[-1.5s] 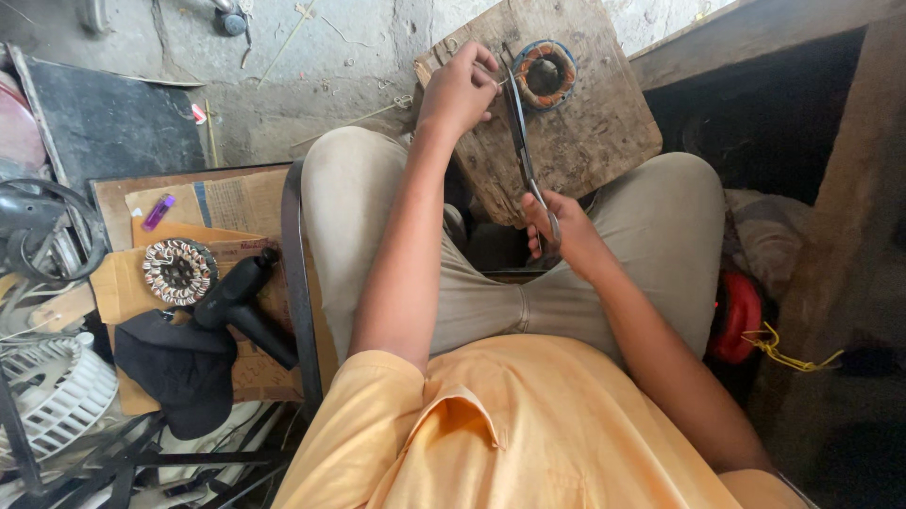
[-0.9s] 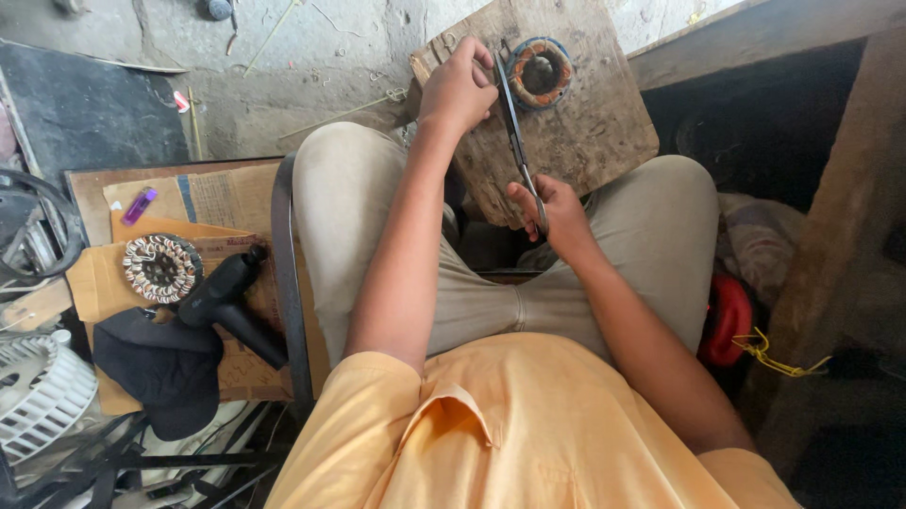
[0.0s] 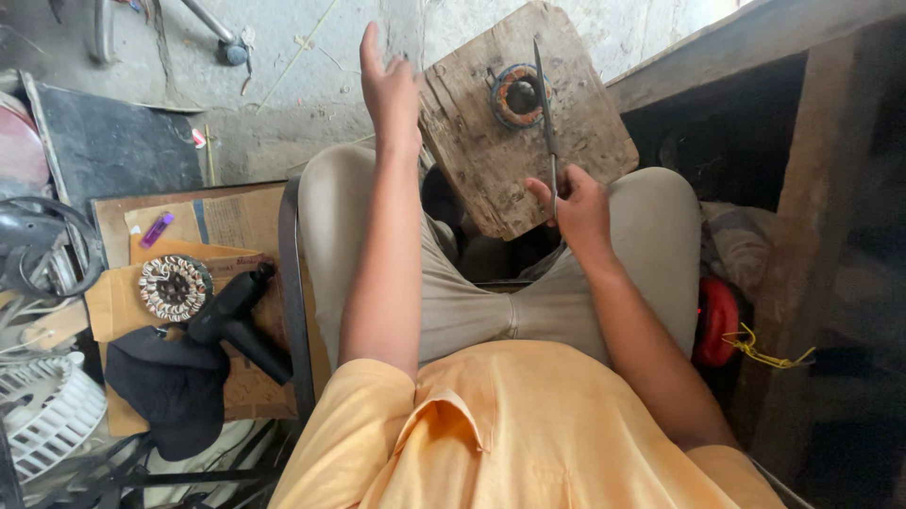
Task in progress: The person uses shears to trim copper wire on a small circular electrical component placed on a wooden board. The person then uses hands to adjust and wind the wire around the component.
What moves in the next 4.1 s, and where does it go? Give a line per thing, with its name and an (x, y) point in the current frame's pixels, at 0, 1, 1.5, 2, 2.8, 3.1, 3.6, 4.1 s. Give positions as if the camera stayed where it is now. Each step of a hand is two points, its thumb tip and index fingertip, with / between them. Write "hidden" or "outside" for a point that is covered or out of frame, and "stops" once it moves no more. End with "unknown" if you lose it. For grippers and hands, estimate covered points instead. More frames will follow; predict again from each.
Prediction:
large metal shears: (549, 139) (496, 124) (142, 161) hidden hidden hidden hidden hidden
left hand: (410, 57)/(388, 26) (508, 111)/(517, 116) (171, 182)/(156, 178) (262, 261)/(263, 260) (286, 224)/(274, 226) (274, 166)/(266, 160) (500, 136)/(488, 128) (487, 134)/(477, 114)
right hand: (528, 183)/(553, 199) (505, 207)/(503, 186) (495, 194)/(492, 195) (495, 197)/(493, 200) (506, 194)/(506, 197) (520, 191)/(516, 194) (512, 212)/(506, 209) (531, 238)/(525, 205)

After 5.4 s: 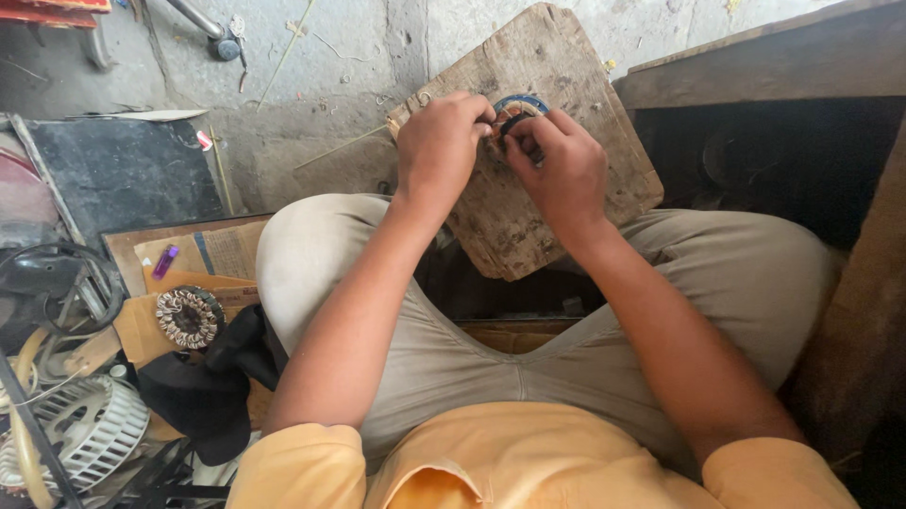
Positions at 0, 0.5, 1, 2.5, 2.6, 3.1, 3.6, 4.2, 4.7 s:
right hand: (506, 140)/(514, 135) (495, 157)/(502, 143) (510, 148)/(511, 122) (516, 153)/(522, 145) (513, 155)/(519, 147) (510, 157)/(518, 145) (482, 170)/(500, 144) (506, 151)/(510, 143) (499, 147)/(504, 139)

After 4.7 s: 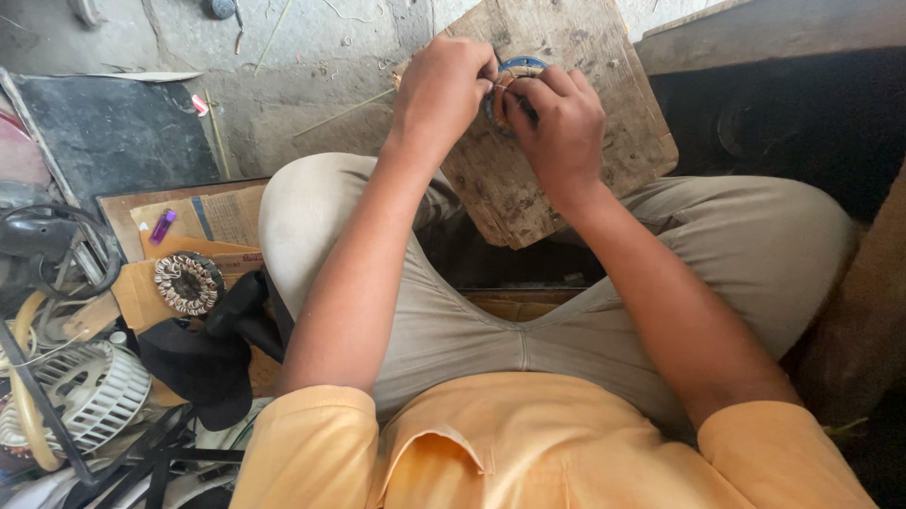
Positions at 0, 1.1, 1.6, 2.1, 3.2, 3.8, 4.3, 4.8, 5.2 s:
small blue stator with copper windings: (515, 89) (535, 79) (564, 55) (578, 61) (523, 67) (527, 76) (522, 73) (521, 83) (524, 73)
left hand: (490, 82)/(488, 73) (507, 87)/(506, 60) (517, 50)/(521, 24) (533, 68)/(530, 23) (527, 98)/(519, 49) (527, 104)/(519, 53) (521, 104)/(509, 49) (517, 113)/(497, 59) (503, 92)/(491, 60)
right hand: (510, 99)/(516, 89) (539, 70)/(544, 63) (527, 117)/(612, 12) (534, 118)/(626, 15) (544, 78)/(546, 68) (543, 80)/(548, 82) (534, 83)/(543, 82) (532, 92)/(564, 105) (562, 68)/(594, 85)

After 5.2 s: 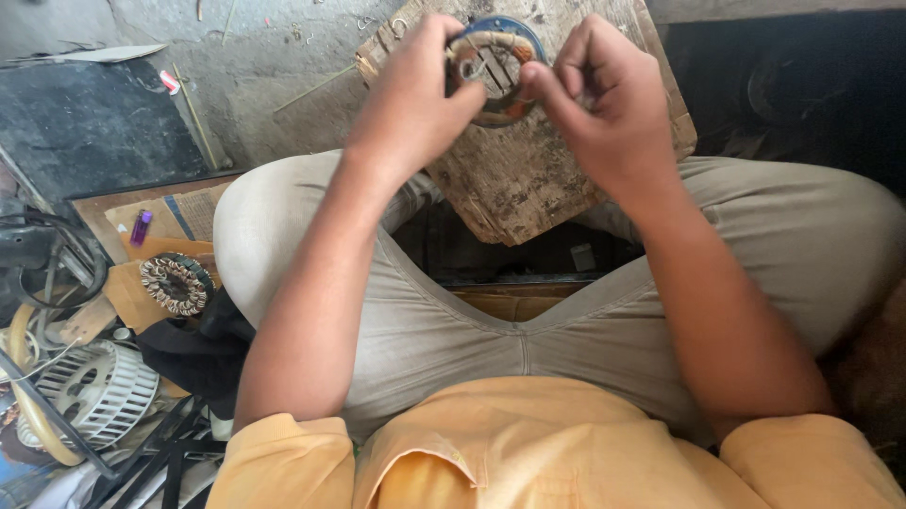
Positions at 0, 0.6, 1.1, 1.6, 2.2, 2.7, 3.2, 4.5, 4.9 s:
small blue stator with copper windings: (494, 71) (507, 115) (501, 135) (505, 133) (516, 138) (507, 134) (502, 138) (511, 137) (497, 146)
left hand: (474, 90)/(459, 49) (497, 113)/(484, 86) (494, 109)/(500, 101) (487, 92)/(490, 90) (504, 131)/(494, 106) (500, 103)/(494, 69) (499, 96)/(493, 73) (492, 110)/(493, 96) (491, 111)/(490, 97)
right hand: (536, 69)/(575, 89) (504, 142)/(516, 104) (501, 143)/(509, 122) (509, 150)/(525, 145) (518, 144)/(528, 140) (513, 149)/(522, 138) (508, 154)/(525, 141) (517, 133)/(562, 151) (503, 148)/(514, 143)

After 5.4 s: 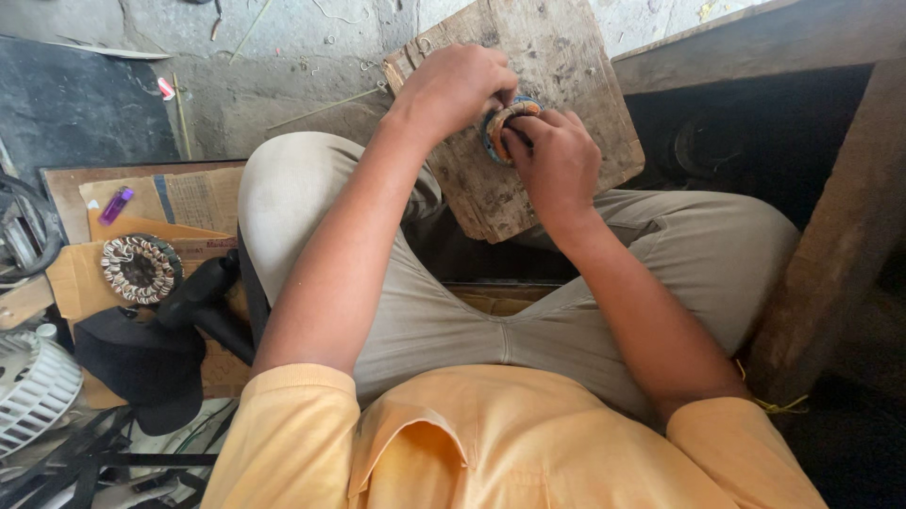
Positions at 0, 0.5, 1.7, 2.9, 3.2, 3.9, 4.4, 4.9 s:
small blue stator with copper windings: (510, 130) (511, 128) (501, 126) (518, 106) (515, 113) (517, 119) stops
left hand: (497, 104)/(500, 98) (503, 110)/(498, 99) (513, 110)/(481, 100) (509, 202)/(504, 202) (497, 127)/(474, 138) (509, 98)/(506, 89) (508, 101)/(504, 81) (508, 113)/(490, 101)
right hand: (509, 133)/(516, 122) (510, 133)/(516, 125) (510, 130)/(518, 126) (516, 121)/(526, 112) (524, 114)/(534, 102) (518, 116)/(527, 115) (524, 129)/(530, 111) (528, 124)/(527, 113)

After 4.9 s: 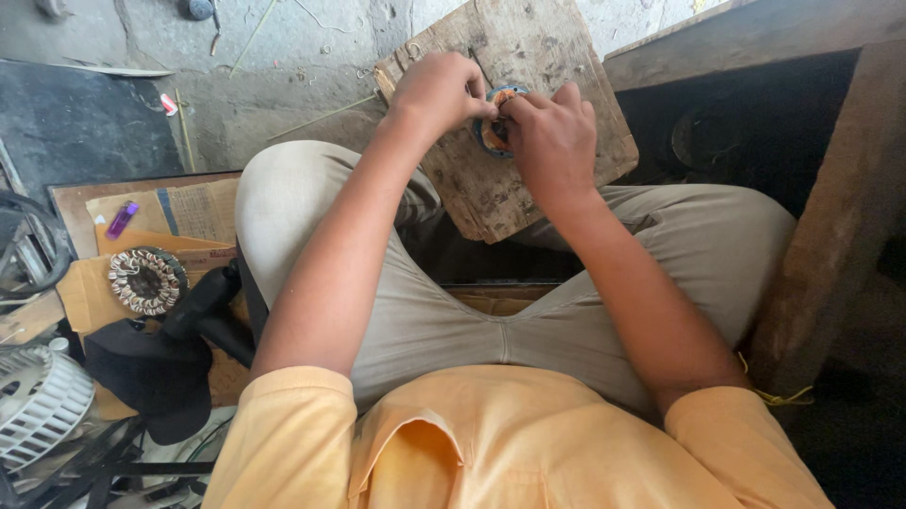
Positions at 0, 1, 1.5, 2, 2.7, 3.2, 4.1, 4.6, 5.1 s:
small blue stator with copper windings: (498, 120) (502, 102) (504, 113) (500, 123) stops
left hand: (493, 113)/(475, 102) (493, 165)/(490, 179) (486, 95)/(484, 88) (494, 95)/(496, 93) (491, 104)/(484, 84) (493, 80)/(488, 63) (522, 134)/(489, 154) (465, 166)/(456, 165) (490, 99)/(484, 87)
right hand: (512, 123)/(510, 113) (504, 113)/(514, 106) (506, 115)/(514, 115) (505, 115)/(514, 118) (498, 127)/(516, 113) (485, 154)/(512, 85) (498, 160)/(502, 82) (504, 167)/(502, 85) (495, 159)/(513, 83)

